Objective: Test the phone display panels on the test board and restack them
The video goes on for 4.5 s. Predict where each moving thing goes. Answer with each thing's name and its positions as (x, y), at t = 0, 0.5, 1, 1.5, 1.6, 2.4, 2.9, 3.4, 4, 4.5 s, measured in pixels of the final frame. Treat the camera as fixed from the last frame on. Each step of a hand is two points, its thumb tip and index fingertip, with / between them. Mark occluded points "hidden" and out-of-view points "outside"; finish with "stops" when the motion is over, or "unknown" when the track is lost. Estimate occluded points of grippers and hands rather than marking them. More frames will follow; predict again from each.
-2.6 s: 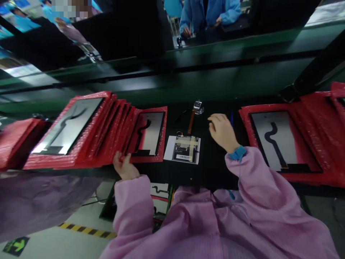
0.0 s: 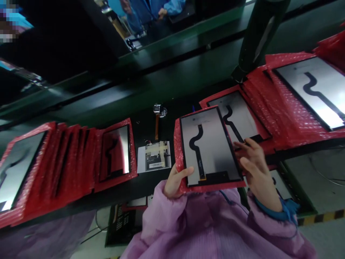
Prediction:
display panel with black flex cable: (209, 147) (197, 155) (194, 154) (193, 149) (193, 149) (193, 149) (193, 149) (193, 148) (195, 147) (197, 146)
red bubble wrap sleeve: (208, 149) (197, 155) (196, 154) (193, 147) stops
blue pen: (194, 109) (194, 109) (197, 98) (200, 110) (203, 112) (204, 114) stops
orange test board ribbon cable: (157, 127) (157, 127) (157, 127) (157, 127) (157, 127) (151, 122) (150, 125) (156, 132) (164, 146) (165, 147)
left hand: (196, 168)/(193, 158) (185, 170)/(184, 164) (183, 169)/(182, 163) (166, 162)/(167, 160) (154, 153)/(156, 150) (153, 126)/(143, 118) (152, 126)/(155, 124) (156, 132)/(160, 134) (163, 145)/(164, 150) (164, 146)/(165, 152)
right hand: (241, 157)/(246, 139) (202, 125)/(201, 117) (206, 85)/(204, 78) (208, 114)/(207, 113) (208, 117)/(209, 116) (184, 153)/(182, 138) (169, 143)/(166, 129) (167, 145)/(176, 152) (169, 147)/(176, 151) (171, 147)/(176, 150)

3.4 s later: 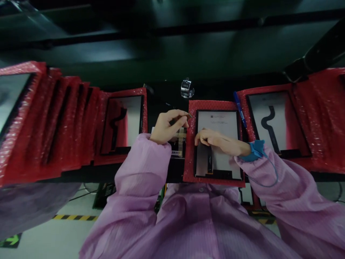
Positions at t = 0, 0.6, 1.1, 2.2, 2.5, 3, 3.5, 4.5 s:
orange test board ribbon cable: (187, 116) (192, 135) (193, 136) (194, 135) (194, 134) (196, 134) (196, 134) (190, 128)
left hand: (187, 117)/(189, 120) (191, 134)/(189, 139) (192, 135)/(189, 142) (193, 134)/(190, 139) (193, 134)/(190, 138) (194, 133)/(193, 138) (195, 134)/(193, 139) (180, 155)/(178, 145)
right hand: (204, 138)/(208, 148) (199, 139)/(204, 145) (199, 139)/(202, 143) (199, 138)/(199, 141) (199, 137)/(200, 142) (199, 138)/(200, 142) (199, 138)/(200, 142) (210, 125)/(200, 132)

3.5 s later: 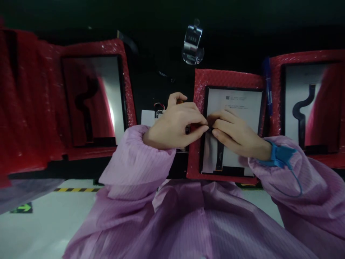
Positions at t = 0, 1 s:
display panel with black flex cable: (232, 132) (245, 139)
orange test board ribbon cable: (208, 126) (203, 119)
left hand: (207, 126)/(202, 131) (182, 149)/(180, 136)
right hand: (212, 131)/(211, 135) (238, 117)/(213, 123)

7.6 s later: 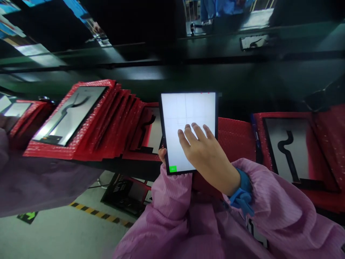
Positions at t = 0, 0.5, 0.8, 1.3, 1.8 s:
right hand: (189, 142)/(180, 130) (213, 138)/(197, 131) (243, 102)/(236, 94) (228, 100)/(222, 91) (231, 102)/(228, 98)

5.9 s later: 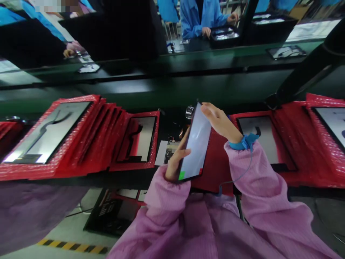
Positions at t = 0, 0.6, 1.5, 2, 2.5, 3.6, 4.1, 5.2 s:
display panel with black flex cable: (196, 141) (210, 153) (218, 146) (216, 148) (230, 149) (212, 148) stops
red bubble wrap sleeve: (214, 160) (214, 160) (209, 154) (211, 155) (208, 154) stops
orange test board ribbon cable: hidden (180, 133) (180, 133) (180, 133) hidden (192, 138) (194, 143) (183, 128)
right hand: (200, 106)/(196, 107) (214, 108)/(212, 113) (220, 110)/(215, 111) (220, 110)/(214, 112) (234, 123)/(237, 121) (196, 141)/(198, 145) (195, 145)/(196, 148) (219, 116)/(218, 120)

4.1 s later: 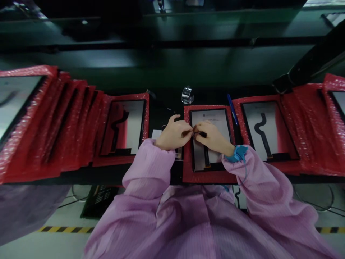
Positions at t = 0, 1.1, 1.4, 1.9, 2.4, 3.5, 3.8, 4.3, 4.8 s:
display panel with black flex cable: (212, 139) (213, 140) (222, 141) (143, 130) (117, 127) stops
red bubble wrap sleeve: (211, 144) (211, 143) (219, 144) (145, 131) (120, 132) (117, 132) stops
orange test board ribbon cable: (193, 132) (179, 114) stops
left hand: (191, 132)/(189, 137) (203, 165)/(206, 147) (205, 161)/(178, 135) (129, 149)/(122, 134) (108, 141)/(101, 141) (140, 154)/(119, 146) (140, 153)/(122, 145) (138, 155)/(122, 147) (202, 173)/(203, 161)
right hand: (195, 135)/(196, 138) (223, 101)/(221, 105) (248, 92)/(244, 99) (217, 103)/(213, 102) (195, 125)/(192, 127) (192, 107)/(191, 90) (187, 98)/(185, 86) (195, 110)/(199, 91) (257, 167)/(255, 162)

